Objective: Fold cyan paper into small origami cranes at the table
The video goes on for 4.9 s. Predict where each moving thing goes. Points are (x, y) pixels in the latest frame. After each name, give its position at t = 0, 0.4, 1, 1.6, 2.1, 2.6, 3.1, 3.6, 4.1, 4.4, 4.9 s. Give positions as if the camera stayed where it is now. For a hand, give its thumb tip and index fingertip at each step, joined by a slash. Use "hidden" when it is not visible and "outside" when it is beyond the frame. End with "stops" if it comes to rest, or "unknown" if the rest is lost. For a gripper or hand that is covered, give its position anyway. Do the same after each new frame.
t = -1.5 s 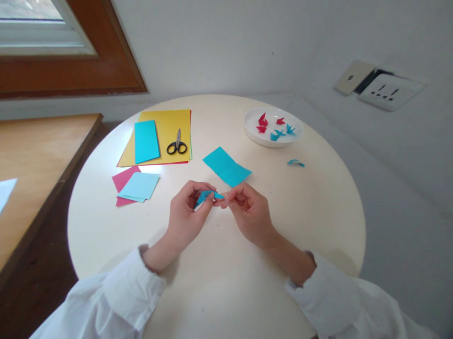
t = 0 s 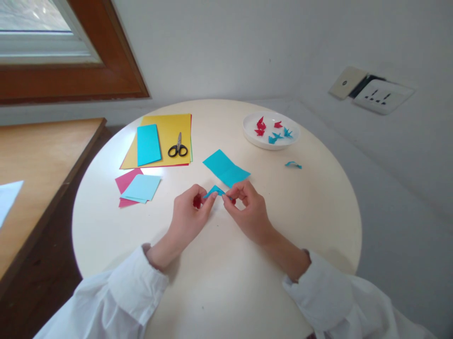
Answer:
small folded cyan origami paper: (214, 191) (217, 192) (221, 193) (215, 190) (213, 190) (215, 195) (219, 193) (220, 196) (218, 199) (219, 200) (219, 195)
left hand: (214, 194)/(204, 204) (210, 197)/(209, 204) (216, 201)/(215, 209) (210, 191)/(205, 201) (216, 193)/(212, 187) (217, 194)/(214, 198) (219, 198)/(218, 187) (214, 198)/(219, 197) (210, 199)/(217, 201) (210, 200)/(216, 201) (215, 194)/(214, 192)
right hand: (225, 196)/(231, 197) (223, 197)/(226, 197) (225, 196)/(227, 197) (220, 193)/(218, 185) (220, 195)/(218, 191) (225, 193)/(221, 182) (224, 195)/(220, 196) (222, 194)/(222, 199) (222, 196)/(222, 201) (222, 196)/(224, 203) (222, 194)/(222, 199)

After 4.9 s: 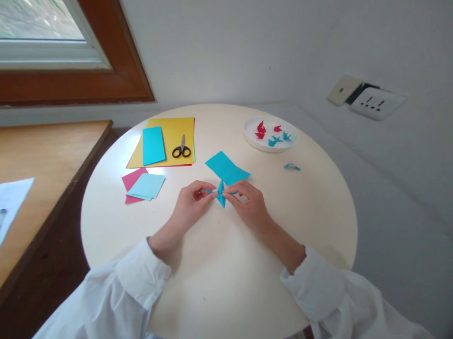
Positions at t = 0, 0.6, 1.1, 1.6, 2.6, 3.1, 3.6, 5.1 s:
left hand: (217, 192)/(216, 190) (221, 194)/(218, 190) (221, 194)/(219, 191) (217, 190)/(209, 197) (212, 186)/(212, 188) (210, 188)/(207, 187) (209, 183)/(212, 184) (225, 204)/(222, 215)
right hand: (223, 193)/(224, 197) (221, 195)/(220, 193) (224, 192)/(221, 190) (217, 200)/(218, 187) (225, 189)/(225, 176) (224, 191)/(224, 178) (225, 191)/(225, 186) (232, 182)/(240, 193)

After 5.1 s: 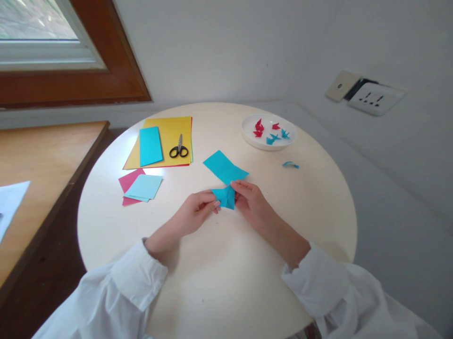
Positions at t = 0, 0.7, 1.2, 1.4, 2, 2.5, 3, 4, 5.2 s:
left hand: (222, 203)/(220, 215) (221, 198)/(220, 200) (218, 193)/(216, 193) (217, 190)/(213, 193) (216, 193)/(214, 194) (215, 192)/(215, 194) (213, 192)/(215, 195) (212, 193)/(212, 199) (220, 192)/(215, 190)
right hand: (229, 181)/(238, 192) (230, 182)/(232, 188) (225, 186)/(222, 184) (224, 188)/(224, 186) (221, 190)/(224, 189) (225, 190)/(224, 194) (226, 190)/(225, 195) (218, 195)/(218, 193) (221, 192)/(218, 191)

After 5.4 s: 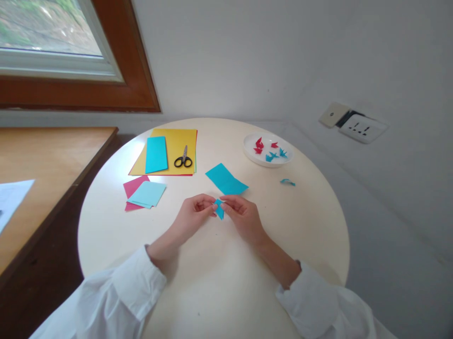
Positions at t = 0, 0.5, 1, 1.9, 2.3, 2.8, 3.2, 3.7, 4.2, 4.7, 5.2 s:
left hand: (221, 205)/(218, 206) (219, 202)/(217, 204) (216, 199)/(217, 193) (219, 200)/(217, 197) (216, 199)/(214, 201) (215, 198)/(211, 203) (217, 199)/(211, 207) (221, 202)/(212, 215) (221, 210)/(215, 217) (221, 206)/(221, 197) (221, 207)/(222, 204)
right hand: (221, 205)/(219, 200) (217, 209)/(217, 199) (218, 209)/(218, 198) (216, 210)/(217, 199) (218, 209)/(218, 199) (218, 210)/(218, 199) (217, 212)/(216, 198) (215, 214)/(216, 197) (222, 203)/(223, 209) (224, 202)/(227, 210) (224, 204)/(227, 210)

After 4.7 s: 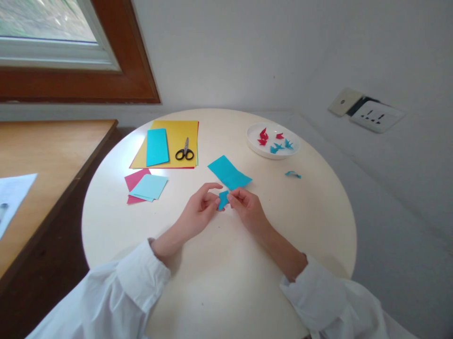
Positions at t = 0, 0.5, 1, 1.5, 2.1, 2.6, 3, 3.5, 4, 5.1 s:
left hand: (224, 199)/(223, 190) (224, 200)/(225, 197) (221, 197)/(221, 196) (219, 196)/(221, 194) (226, 202)/(224, 197) (220, 197)/(218, 201) (221, 197)/(216, 195) (216, 199)/(222, 202) (219, 196)/(223, 193) (224, 203)/(225, 196)
right hand: (227, 195)/(230, 203) (227, 197)/(230, 203) (224, 199)/(224, 190) (224, 202)/(224, 190) (228, 201)/(224, 196) (225, 201)/(221, 201) (224, 199)/(226, 201) (225, 198)/(230, 197) (228, 197)/(222, 190) (226, 201)/(223, 193)

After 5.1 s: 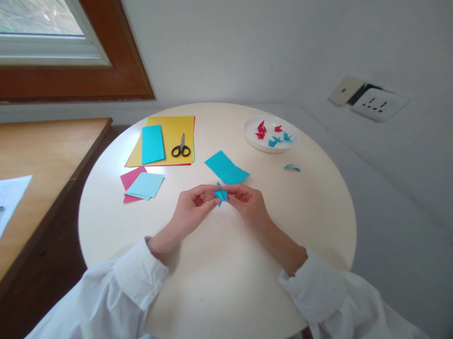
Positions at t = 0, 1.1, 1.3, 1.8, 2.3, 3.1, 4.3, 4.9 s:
left hand: (222, 199)/(222, 191) (218, 194)/(216, 198) (220, 195)/(218, 197) (221, 198)/(214, 210) (225, 200)/(219, 206) (214, 190)/(215, 191) stops
right hand: (223, 197)/(221, 189) (220, 195)/(219, 195) (221, 195)/(221, 196) (220, 196)/(223, 197) (225, 190)/(228, 196) (219, 199)/(219, 191) stops

